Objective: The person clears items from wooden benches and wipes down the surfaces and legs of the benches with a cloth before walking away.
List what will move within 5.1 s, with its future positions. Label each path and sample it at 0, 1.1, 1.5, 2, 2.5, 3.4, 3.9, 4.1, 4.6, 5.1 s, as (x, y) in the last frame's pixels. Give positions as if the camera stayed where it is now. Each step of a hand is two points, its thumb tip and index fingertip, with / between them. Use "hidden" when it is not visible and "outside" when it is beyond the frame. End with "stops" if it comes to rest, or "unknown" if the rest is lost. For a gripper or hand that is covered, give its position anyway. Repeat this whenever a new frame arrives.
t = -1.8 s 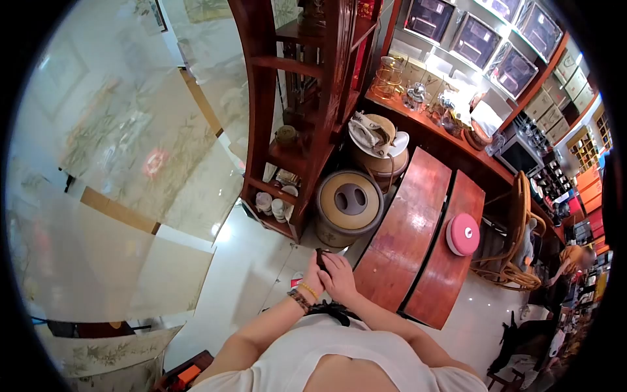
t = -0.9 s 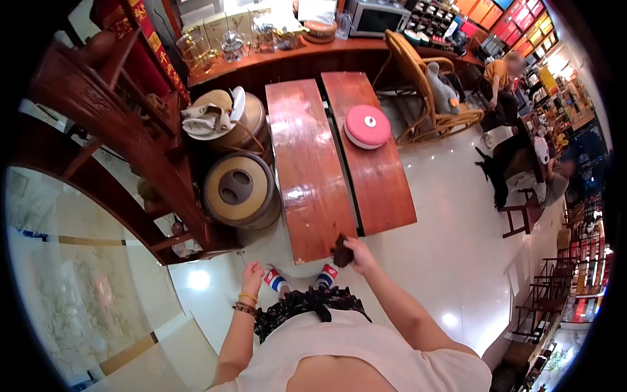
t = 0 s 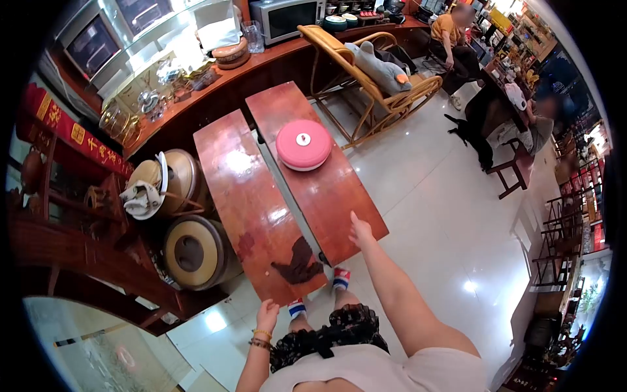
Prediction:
dark brown cloth: (299, 265) (299, 265) (299, 265) (281, 253) (301, 251) (335, 265) (428, 240) (427, 236) (398, 222) (402, 170)
round pink lidded box: (303, 144) (277, 195) (195, 243) (172, 239) stops
red wooden bench with black legs: (315, 174) (315, 174) (315, 174) (315, 174) (305, 173) (359, 205) (350, 212) stops
left hand: (276, 305)/(273, 300) (294, 315)/(286, 316) (247, 331)/(248, 327) (234, 315)/(233, 312) (321, 304)/(315, 298) (338, 263)/(336, 257) (390, 219)/(385, 204) (361, 205)/(354, 185) (357, 213)/(344, 184) (357, 217)/(343, 185)
right hand: (349, 213)/(350, 222) (295, 196)/(293, 200) (202, 243)/(212, 245) (289, 241)/(292, 246) (364, 234)/(348, 232) (442, 252)/(436, 254) (435, 251)/(443, 245) (432, 243)/(440, 236) (405, 231)/(405, 223) (400, 173)/(407, 169)

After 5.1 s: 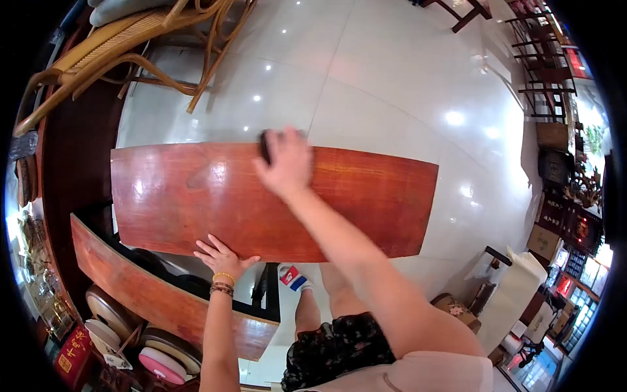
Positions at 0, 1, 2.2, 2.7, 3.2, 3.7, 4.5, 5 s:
dark brown cloth: (268, 147) (163, 155) (111, 192) (203, 260) (116, 254) (112, 154) (244, 139) (420, 150)
left hand: (258, 259)/(207, 235) (251, 258)/(212, 238) (164, 283)/(147, 295) (165, 284)/(147, 295) unknown
right hand: (266, 158)/(276, 136) (162, 175)/(156, 151) (120, 202)/(107, 191) (215, 267)/(202, 269) (124, 258)/(116, 255) (108, 155)/(118, 147) (244, 140)/(252, 131) (426, 150)/(427, 152)

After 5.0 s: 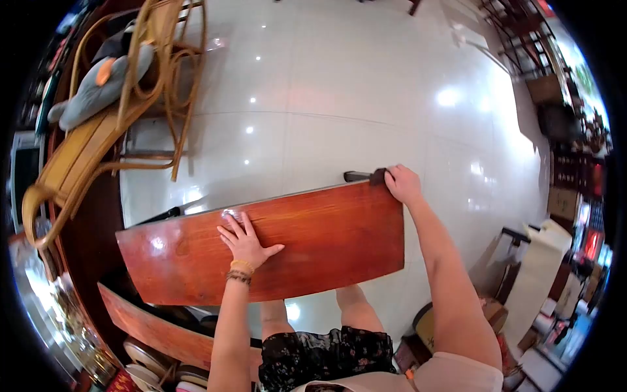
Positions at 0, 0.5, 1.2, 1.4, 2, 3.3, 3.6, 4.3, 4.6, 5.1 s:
dark brown cloth: (380, 176) (402, 254) (384, 272) (391, 260) (451, 162) (170, 229) (189, 301) (208, 263) (219, 241) (214, 246)
red wooden bench with black legs: (274, 245) (274, 245) (273, 242) (280, 238) (314, 171) (234, 217) stops
left hand: (273, 247)/(235, 214) (279, 248)/(240, 211) (165, 293)/(178, 294) (176, 292)/(188, 281) (244, 245)/(257, 234) (217, 343)/(206, 356) (215, 343)/(206, 356) (211, 260)/(206, 259) (215, 243)/(218, 240) (214, 248)/(217, 245)
right hand: (386, 175)/(389, 175) (409, 251)/(402, 258) (382, 273)/(375, 270) (390, 262)/(382, 257) (453, 159)/(445, 161) (178, 239)/(169, 225) (190, 299)/(189, 299) (230, 270)/(208, 260) (230, 273)/(208, 260) (231, 266)/(210, 259)

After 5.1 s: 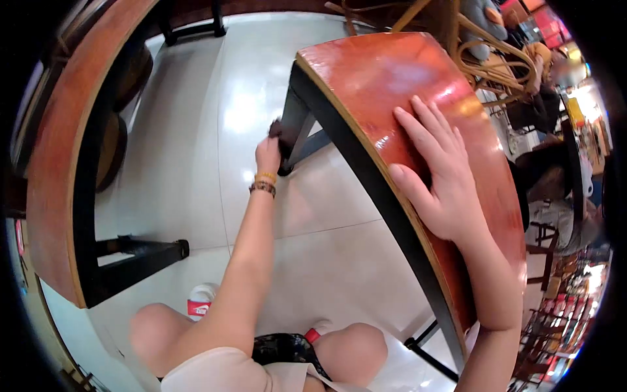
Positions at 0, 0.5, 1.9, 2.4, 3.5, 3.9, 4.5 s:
dark brown cloth: (276, 132) (371, 236) hidden hidden (337, 129) (334, 141) (498, 117)
left hand: (275, 133)/(276, 138) (358, 236)/(355, 223) (394, 92)/(369, 66) (381, 75)/(362, 54) (410, 50)/(394, 34) (452, 33)/(436, 21) (457, 11)/outside
right hand: (394, 173)/(406, 115) (363, 291)/(382, 258) (330, 180)/(326, 173) (356, 155)/(350, 150) (339, 143)/(329, 137) (336, 155)/(334, 141) (455, 159)/(498, 122)

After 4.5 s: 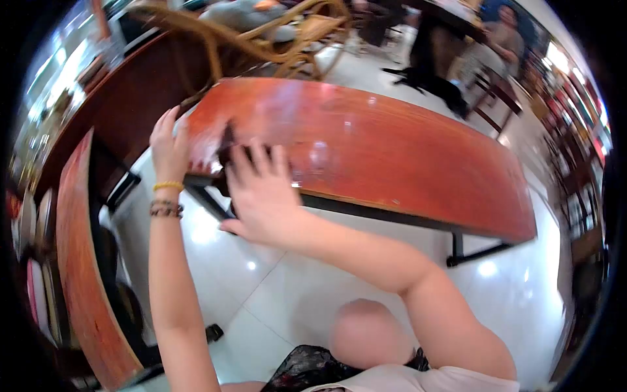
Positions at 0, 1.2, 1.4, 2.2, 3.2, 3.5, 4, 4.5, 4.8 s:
dark brown cloth: (233, 162) (390, 197) (390, 187) (514, 249) (518, 273) (497, 180) (275, 91) (513, 155) (520, 161)
left hand: (184, 118)/(177, 108) (302, 194)/(316, 157) (304, 194)/(316, 156) (298, 192)/(321, 156) (297, 193)/(313, 152) (296, 189)/(309, 156) (297, 188)/(302, 151) (306, 187)/(305, 143) (409, 177)/(376, 134)
right hand: (229, 215)/(234, 165) (354, 207)/(357, 187) (362, 217)/(360, 190) (514, 241)/(520, 242) (520, 271)/(520, 268) (505, 194)/(509, 177) (232, 105)/(235, 93) (502, 159)/(507, 151) (512, 175)/(516, 161)

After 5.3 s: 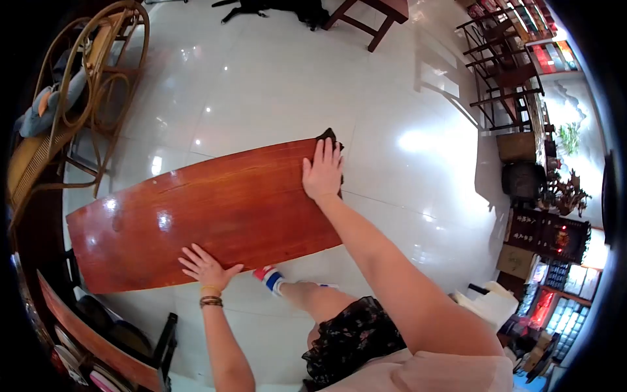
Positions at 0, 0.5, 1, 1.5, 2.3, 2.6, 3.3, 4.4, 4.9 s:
dark brown cloth: (329, 142) (322, 130) (308, 152) (285, 157) (301, 142) (318, 139) (305, 179) (338, 148) (308, 171)
left hand: (239, 266)/(191, 244) (198, 195)/(172, 208) (181, 177)/(160, 193) (179, 181)/(160, 193) (182, 179)/(161, 195) (298, 203)/(271, 202) (332, 216)/(312, 217) (332, 216)/(315, 217) (327, 234)/(313, 237)
right hand: (307, 160)/(323, 142) (290, 154)/(287, 137) (291, 149)/(300, 149) (281, 165)/(286, 167) (292, 133)/(296, 143) (314, 146)/(305, 138) (309, 177)/(303, 175) (346, 141)/(333, 135) (308, 166)/(307, 164)

